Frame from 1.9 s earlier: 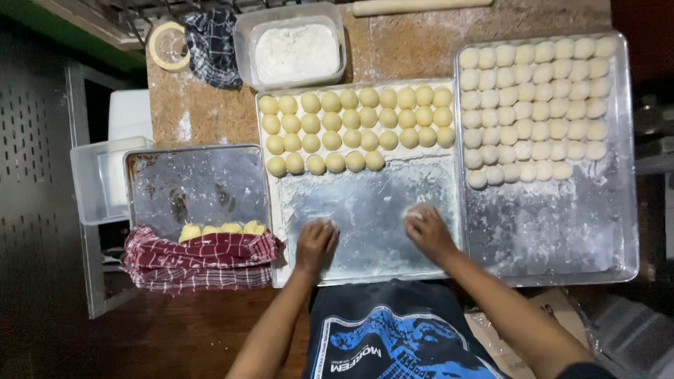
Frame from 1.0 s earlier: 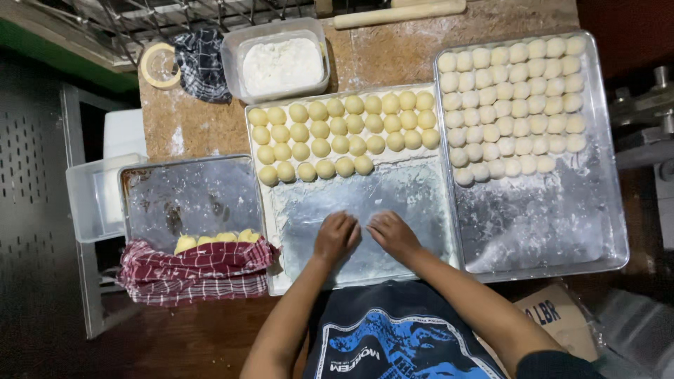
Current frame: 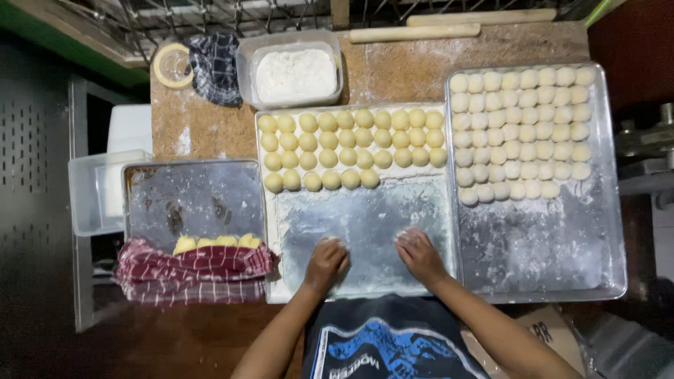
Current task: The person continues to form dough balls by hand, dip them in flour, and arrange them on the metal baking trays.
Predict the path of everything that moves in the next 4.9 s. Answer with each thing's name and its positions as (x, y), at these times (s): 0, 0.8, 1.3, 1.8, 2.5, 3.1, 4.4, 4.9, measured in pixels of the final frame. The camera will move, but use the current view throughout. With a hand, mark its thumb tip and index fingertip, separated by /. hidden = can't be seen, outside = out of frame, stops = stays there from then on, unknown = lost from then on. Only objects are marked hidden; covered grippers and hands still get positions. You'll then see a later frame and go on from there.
dough ball: hidden hidden hidden hidden (399, 236) (396, 242) (315, 74) (314, 82)
dough ball: hidden hidden hidden hidden hidden (345, 235) (296, 69) (301, 86)
left hand: (350, 245)/(348, 244) (368, 230)/(364, 232) (349, 230)/(345, 232) (363, 247)/(359, 247) (362, 248)/(358, 246) (346, 254)/(351, 234) (306, 76)/(295, 68) (304, 82)/(300, 86)
right hand: (394, 239)/(396, 237) (379, 230)/(381, 227) (394, 231)/(396, 230) (383, 247)/(386, 245) (397, 252)/(396, 227) (397, 254)/(396, 238) (311, 81)/(315, 69) (316, 91)/(322, 88)

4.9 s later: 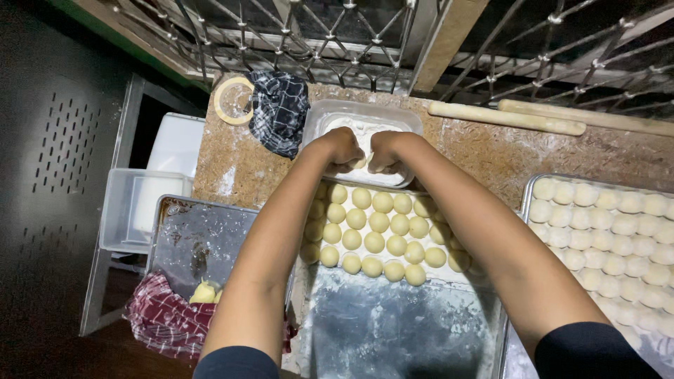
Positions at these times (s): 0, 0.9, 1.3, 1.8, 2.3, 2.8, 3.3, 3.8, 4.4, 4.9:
dough ball: (373, 159) (372, 162) (372, 153) (372, 151) (370, 153) (389, 168) outside outside outside outside
dough ball: (358, 161) (357, 155) (357, 153) (353, 156) (350, 159) (346, 162) (427, 338) (406, 323) outside outside
left hand: (364, 159)/(356, 159) (355, 164)/(356, 151) (358, 164)/(358, 150) (351, 164)/(354, 152) (351, 165)/(352, 153) (352, 170)/(353, 157) (434, 343)/(437, 328) (414, 333)/(419, 317) outside outside
right hand: (374, 170)/(380, 166) (371, 173)/(367, 156) (375, 169)/(375, 154) (373, 166)/(371, 147) (371, 166)/(367, 153) (379, 178)/(383, 157) outside outside outside/(650, 364) outside

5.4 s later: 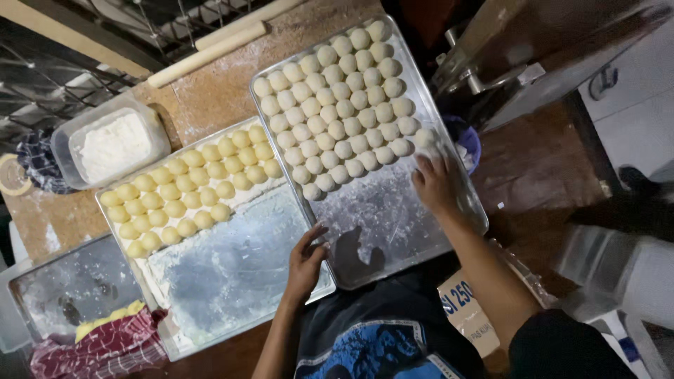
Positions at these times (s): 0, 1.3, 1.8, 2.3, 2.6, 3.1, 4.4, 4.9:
dough ball: (84, 327) (84, 327) (103, 321) (68, 331) (18, 334) (146, 307) (213, 273) (211, 280)
dough ball: hidden hidden hidden (131, 312) (76, 313) (135, 278) (263, 247) (268, 252)
left hand: (326, 244)/(321, 223) (71, 326)/(75, 316) (109, 331)/(103, 307) (65, 336)/(65, 322) (11, 341)/(13, 328) (138, 296)/(144, 291) (234, 277)/(229, 267) (234, 285)/(227, 276)
right hand: (412, 163)/(418, 147) (229, 252)/(240, 260) (127, 315)/(123, 308) (130, 320)/(129, 312) (76, 319)/(82, 304) (122, 278)/(130, 269) (259, 254)/(260, 244) (265, 269)/(261, 263)

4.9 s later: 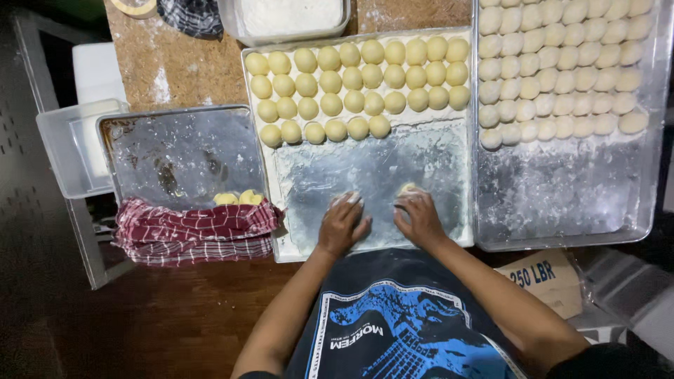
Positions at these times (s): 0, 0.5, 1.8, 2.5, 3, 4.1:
dough ball: (408, 192) hidden hidden (430, 202) hidden hidden
left hand: (368, 214)/(363, 203) (366, 211)/(364, 202) (370, 202)/(368, 200) (357, 207)/(354, 205) (375, 194)/(371, 192) (366, 204)/(363, 201)
right hand: (397, 208)/(396, 201) (399, 203)/(399, 198) (395, 201)/(400, 200) (417, 202)/(419, 202) (390, 197)/(394, 196) (396, 202)/(398, 198)

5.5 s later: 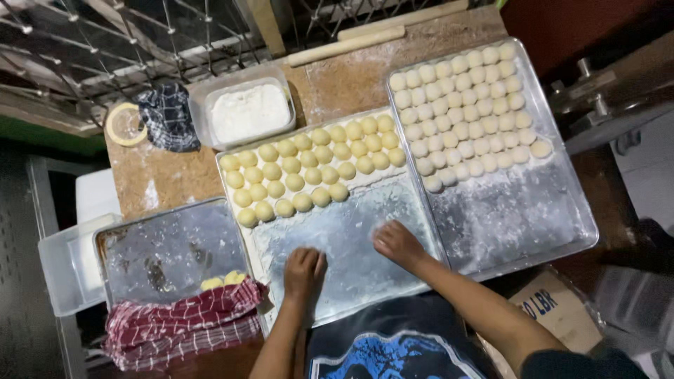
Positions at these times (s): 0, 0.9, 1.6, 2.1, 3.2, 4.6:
dough ball: hidden hidden (376, 243) (375, 243) (271, 113) (263, 113)
left hand: (328, 254)/(326, 253) (345, 260)/(341, 261) (346, 264)/(343, 263) (326, 250)/(322, 242) (259, 120)/(249, 114) (246, 122)/(249, 113)
right hand: (370, 243)/(369, 240) (362, 258)/(364, 258) (380, 258)/(384, 226) (376, 259)/(367, 235) (264, 122)/(267, 107) (264, 121)/(259, 109)

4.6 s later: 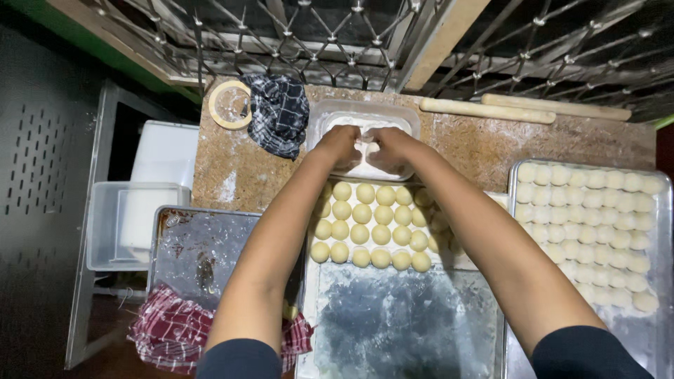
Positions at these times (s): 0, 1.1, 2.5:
dough ball: hidden (349, 155) (476, 352)
dough ball: (372, 148) (382, 148) (523, 315)
left hand: (353, 153)/(357, 143) (350, 154)/(345, 140) (483, 352)/(480, 345)
right hand: (372, 159)/(369, 142) (376, 159)/(381, 137) (519, 333)/(524, 313)

